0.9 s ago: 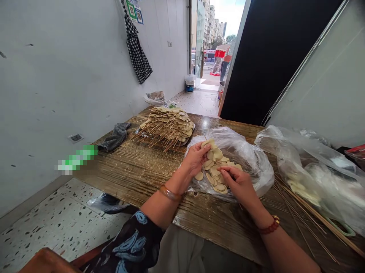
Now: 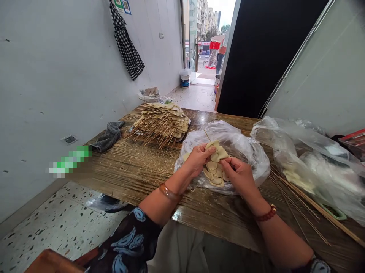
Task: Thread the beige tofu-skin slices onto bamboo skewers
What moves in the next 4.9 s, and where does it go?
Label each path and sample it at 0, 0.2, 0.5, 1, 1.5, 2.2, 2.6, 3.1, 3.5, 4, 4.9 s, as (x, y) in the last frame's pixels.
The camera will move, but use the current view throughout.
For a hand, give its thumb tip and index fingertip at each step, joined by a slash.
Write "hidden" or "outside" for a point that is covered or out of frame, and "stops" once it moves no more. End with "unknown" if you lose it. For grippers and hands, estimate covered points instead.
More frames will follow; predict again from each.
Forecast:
bamboo skewer with tofu-skin slices: (219, 152) (229, 146) (236, 143) (233, 144) (232, 144) (224, 149) (218, 155) (217, 155) stops
beige tofu-skin slice: (214, 146) (226, 139) (233, 135) (230, 137) (229, 137) (219, 144) (212, 149) (211, 151) stops
beige tofu-skin slice: hidden hidden hidden hidden hidden (202, 142) (196, 138) (195, 136) (194, 136) (193, 135) (198, 137)
left hand: (219, 148)/(218, 150) (215, 146)/(215, 146) (205, 149)/(207, 149) (202, 154)/(206, 152) (204, 149)/(206, 150) (203, 140)/(200, 137) (198, 137)/(194, 137) (199, 140)/(196, 135) (197, 137)/(193, 135) (195, 138)/(194, 135) (198, 138)/(197, 136)
right hand: (222, 161)/(221, 166) (232, 156)/(229, 159) (238, 152)/(234, 155) (235, 153)/(231, 155) (235, 154)/(230, 155) (227, 159)/(225, 164) (223, 164)/(220, 167) (222, 166)/(220, 170) stops

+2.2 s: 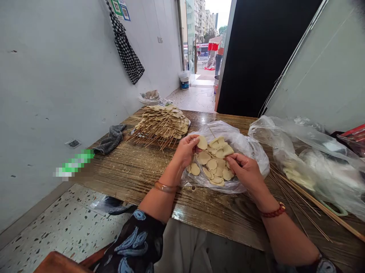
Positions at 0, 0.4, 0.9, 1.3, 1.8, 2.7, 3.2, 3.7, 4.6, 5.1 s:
bamboo skewer with tofu-skin slices: (223, 149) (218, 154) (216, 155) (216, 155) (216, 156) (215, 156) (215, 156) (215, 156) (216, 152) (212, 153)
beige tofu-skin slice: (218, 143) (212, 149) (210, 150) (210, 151) (210, 151) (209, 151) (209, 151) (209, 151) (212, 149) (207, 149)
beige tofu-skin slice: (202, 143) (195, 139) (194, 137) (193, 137) (193, 135) (197, 137) (195, 137) (198, 138) (206, 140) (199, 139)
left hand: (202, 140)/(200, 138) (197, 138)/(193, 137) (199, 140)/(196, 136) (196, 138)/(193, 136) (195, 138)/(193, 136) (198, 138)/(196, 137) (195, 138)/(193, 137) (197, 139)/(194, 138) (204, 139)/(202, 139) (204, 139)/(206, 139)
right hand: (226, 158)/(224, 163) (222, 163)/(219, 166) (222, 165)/(220, 170) (221, 166)/(220, 171) (221, 166)/(220, 172) (221, 166)/(220, 172) (220, 166)/(219, 171) (220, 166)/(218, 171) (221, 162)/(219, 167) (218, 165)/(215, 167)

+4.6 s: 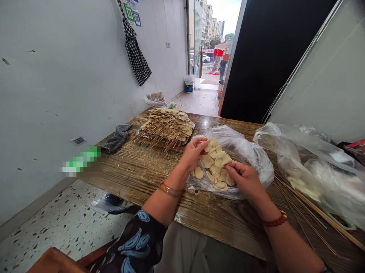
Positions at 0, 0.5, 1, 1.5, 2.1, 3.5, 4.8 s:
bamboo skewer with tofu-skin slices: (221, 156) (216, 157) (216, 156) (217, 152) (218, 152) (241, 142) (225, 151)
beige tofu-skin slice: (217, 152) (212, 152) (212, 151) (215, 147) (215, 148) (240, 139) (222, 149)
beige tofu-skin slice: (211, 144) (204, 142) (207, 143) (210, 140) (210, 140) (238, 131) (217, 142)
left hand: (209, 142)/(207, 142) (209, 142)/(211, 142) (208, 141)/(212, 142) (219, 150)/(223, 149) (220, 151)/(223, 152) (209, 144)/(210, 144) (206, 144)/(202, 139)
right hand: (225, 167)/(223, 171) (222, 170)/(219, 171) (223, 168)/(220, 170) (223, 167)/(220, 169) (224, 165)/(223, 172) (245, 156)/(241, 158) (233, 165)/(231, 169)

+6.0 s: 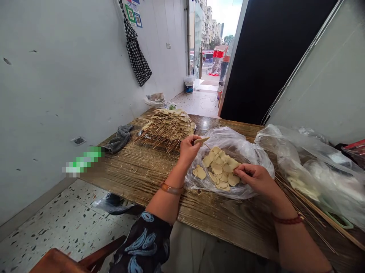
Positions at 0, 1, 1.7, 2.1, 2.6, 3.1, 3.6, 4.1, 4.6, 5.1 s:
bamboo skewer with tofu-skin slices: (225, 160) (223, 159) (224, 160) (222, 159) (222, 154) (218, 155) (215, 153) (215, 151) stops
beige tofu-skin slice: (221, 158) (220, 157) (220, 157) (218, 157) (219, 152) (217, 154) (215, 154) (216, 152) stops
beige tofu-skin slice: (215, 153) (214, 152) (214, 153) (213, 152) (215, 148) (213, 148) (211, 148) (211, 146) stops
beige tofu-skin slice: (201, 140) (202, 138) (204, 140) (204, 140) (209, 141) (205, 141) (203, 140) (205, 138) (206, 137) (206, 134)
left hand: (202, 143)/(202, 142) (202, 140)/(199, 140) (203, 141)/(201, 140) (205, 142)/(202, 139) (206, 140)/(204, 136) (210, 144)/(209, 142) (212, 144)/(215, 143) (213, 144)/(219, 145) (216, 146)/(221, 146) (209, 141)/(214, 143)
right hand: (235, 172)/(236, 178) (233, 171)/(233, 177) (232, 171)/(233, 178) (230, 171)/(231, 178) (230, 167)/(228, 173) (230, 167)/(227, 172) (225, 168)/(222, 173) stops

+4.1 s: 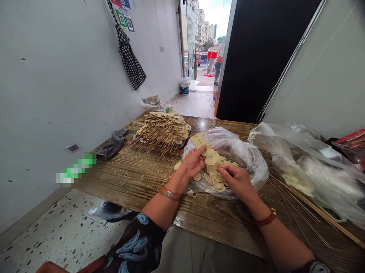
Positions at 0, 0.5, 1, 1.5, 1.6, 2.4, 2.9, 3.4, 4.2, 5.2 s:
bamboo skewer with tofu-skin slices: (209, 152) (209, 153) (210, 152) (207, 157) (207, 157) (211, 155) (210, 157) (209, 157) (208, 159) (212, 160)
beige tofu-skin slice: (205, 147) (206, 146) (206, 146) (202, 151) (201, 151) (205, 150) (204, 151) (203, 151) (207, 155) (208, 153)
beige tofu-skin slice: (198, 140) (200, 139) (199, 136) (195, 141) (195, 141) (202, 143) (200, 143) (198, 144) (205, 146) (205, 147)
left hand: (207, 146)/(212, 146) (210, 147)/(215, 147) (202, 143)/(207, 144) (196, 140)/(197, 139) (196, 141)/(198, 140) (200, 143)/(203, 143) (201, 144)/(202, 143) (201, 144)/(201, 143) (208, 148)/(208, 146) (203, 145)/(205, 147)
right hand: (219, 169)/(217, 175) (219, 170)/(218, 177) (220, 168)/(218, 174) (217, 172)/(218, 180) (217, 172)/(219, 180) (219, 170)/(217, 175) (218, 171)/(216, 175) (218, 171)/(217, 175) (213, 154)/(213, 153) (228, 165)/(227, 162)

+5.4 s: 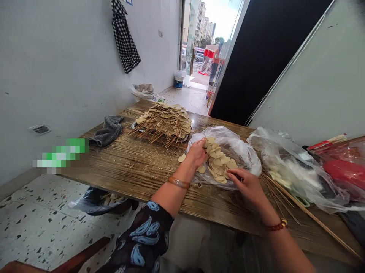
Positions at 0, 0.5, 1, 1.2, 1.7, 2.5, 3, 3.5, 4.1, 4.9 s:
bamboo skewer with tofu-skin slices: (218, 155) (234, 152) (234, 160) (216, 164) (158, 160) (214, 150) (202, 142) (200, 144) (199, 141) (202, 144)
beige tofu-skin slice: (217, 154) (234, 151) (234, 158) (215, 162) (157, 160) hidden hidden hidden hidden hidden
beige tofu-skin slice: (213, 148) (234, 145) (234, 153) (215, 157) (155, 155) hidden hidden hidden hidden hidden
beige tofu-skin slice: (210, 141) (234, 138) (234, 147) (215, 151) (153, 149) (218, 140) (207, 136) (206, 140) (206, 137) (207, 140)
left hand: (208, 138)/(210, 141) (210, 136)/(215, 139) (213, 155)/(215, 158) (179, 177)/(183, 176) (143, 178)/(147, 173) (197, 149)/(199, 144) (193, 145)/(197, 141) (190, 149)/(194, 145) (189, 146)/(191, 143) (191, 148)/(195, 144)
right hand: (230, 175)/(226, 173) (237, 181)/(231, 177) (233, 191)/(230, 187) (219, 199)/(216, 194) (167, 187)/(163, 189) (206, 163)/(205, 166) (192, 148)/(193, 154) (205, 149)/(200, 148) (208, 151)/(208, 145) (221, 154)/(220, 158)

